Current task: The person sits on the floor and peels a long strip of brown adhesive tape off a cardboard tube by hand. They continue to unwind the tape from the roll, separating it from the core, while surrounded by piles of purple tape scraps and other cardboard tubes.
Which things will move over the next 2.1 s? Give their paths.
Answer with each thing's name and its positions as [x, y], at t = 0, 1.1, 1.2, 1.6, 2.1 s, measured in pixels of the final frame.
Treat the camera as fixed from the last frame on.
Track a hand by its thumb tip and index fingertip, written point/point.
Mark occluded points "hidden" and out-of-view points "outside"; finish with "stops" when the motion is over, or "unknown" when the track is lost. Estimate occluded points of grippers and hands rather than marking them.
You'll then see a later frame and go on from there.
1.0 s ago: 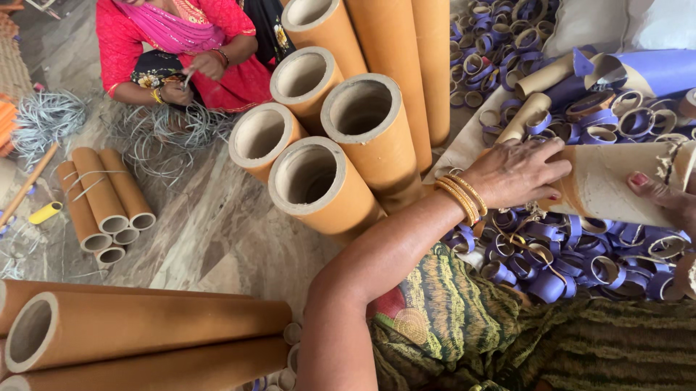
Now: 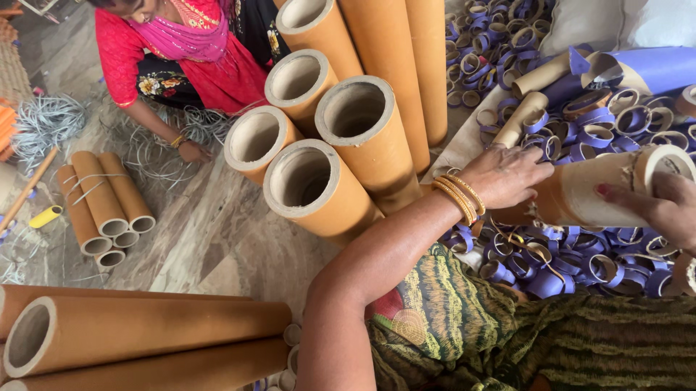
cardboard tube with torn brown wrapping: [598, 190] [601, 241] stops
left hand: [532, 196]/[539, 173] [516, 207]/[515, 191] [513, 207]/[513, 192] [507, 205]/[509, 193] [506, 209]/[505, 197]
right hand: [606, 193]/[612, 189] [603, 252]/[608, 237] [605, 256]/[608, 236] [605, 256]/[604, 236] [605, 256]/[603, 246]

